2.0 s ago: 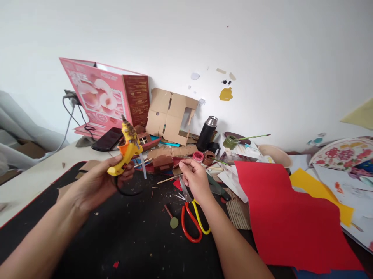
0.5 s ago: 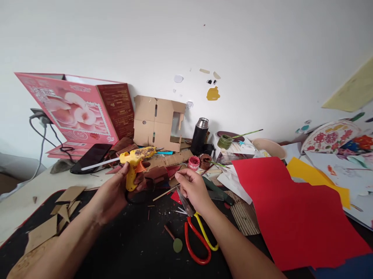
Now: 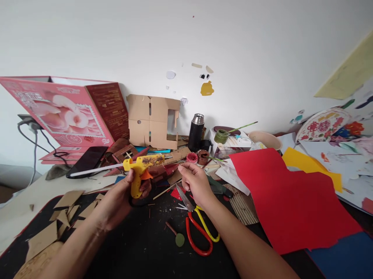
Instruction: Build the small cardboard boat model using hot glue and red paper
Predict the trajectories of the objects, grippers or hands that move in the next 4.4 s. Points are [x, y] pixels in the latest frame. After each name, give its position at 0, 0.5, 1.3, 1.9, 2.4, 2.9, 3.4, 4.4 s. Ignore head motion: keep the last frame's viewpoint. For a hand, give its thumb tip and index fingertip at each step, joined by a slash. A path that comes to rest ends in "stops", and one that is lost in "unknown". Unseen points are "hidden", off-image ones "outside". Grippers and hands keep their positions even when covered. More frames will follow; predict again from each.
left hand: [139, 168]/[147, 177] [143, 172]/[145, 176] [142, 170]/[147, 175] [144, 173]/[145, 176] [142, 172]/[145, 179] [145, 173]/[146, 178] stops

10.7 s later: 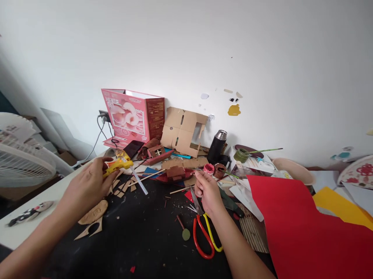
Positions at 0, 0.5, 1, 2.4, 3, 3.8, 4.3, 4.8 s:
yellow hot glue gun: [119, 163] [116, 166] [113, 169] [106, 175] stops
small cardboard boat with red lining: [175, 175] [175, 175] [175, 175] [174, 171] [170, 179] [169, 176] [168, 175] [166, 178]
tiny red-brown stick: [193, 171] [192, 171] [191, 172] [193, 171] [194, 172] [193, 173] [187, 177] [182, 181]
right hand: [195, 170]/[196, 176] [193, 171]/[195, 178] [192, 172]/[194, 177] [196, 169]/[196, 174] [197, 169]/[197, 173] [196, 169]/[196, 174] [190, 174]/[190, 176] [186, 178]/[185, 182]

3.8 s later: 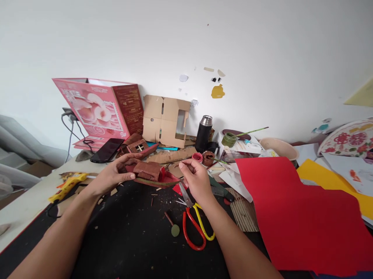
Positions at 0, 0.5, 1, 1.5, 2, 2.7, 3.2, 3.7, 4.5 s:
tiny red-brown stick: [177, 166] [171, 171] [165, 177] [161, 181] stops
left hand: [138, 174]/[142, 158] [136, 166]/[142, 153] stops
right hand: [178, 161]/[180, 166] [173, 167]/[174, 170] [169, 173]/[169, 177] [164, 179]/[164, 182] [163, 181]/[162, 184] [164, 183]/[163, 183] stops

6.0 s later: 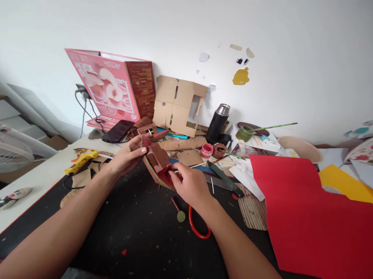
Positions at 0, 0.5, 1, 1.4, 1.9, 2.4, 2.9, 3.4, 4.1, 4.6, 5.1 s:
tiny red-brown stick: [168, 170] [170, 168] [170, 169] [171, 168] [171, 167] [172, 165] stops
right hand: [171, 172]/[170, 170] [173, 170]/[170, 169] [173, 170]/[170, 171] [173, 170]/[170, 171] [173, 168]/[171, 169] [176, 165]/[172, 167] [176, 163]/[174, 166] stops

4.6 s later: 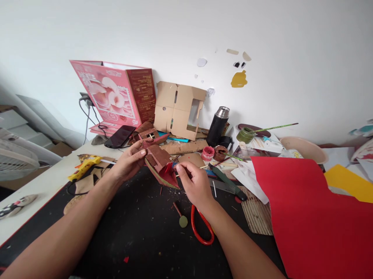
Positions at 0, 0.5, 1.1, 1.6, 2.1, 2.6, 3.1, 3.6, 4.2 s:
small cardboard boat with red lining: [160, 164] [160, 164] [160, 162] [167, 170] [168, 167] [168, 163] stops
left hand: [147, 150]/[152, 141] [148, 151]/[152, 141] [148, 152]/[154, 143] [158, 159]/[162, 149] [160, 158]/[162, 146] [163, 155]/[162, 144] [162, 153]/[159, 142] [170, 170]/[166, 143] [166, 169]/[168, 144]
right hand: [177, 165]/[174, 171] [178, 165]/[174, 171] [183, 162]/[178, 167] [184, 161]/[179, 166] [184, 161]/[179, 166] [182, 162]/[178, 168] stops

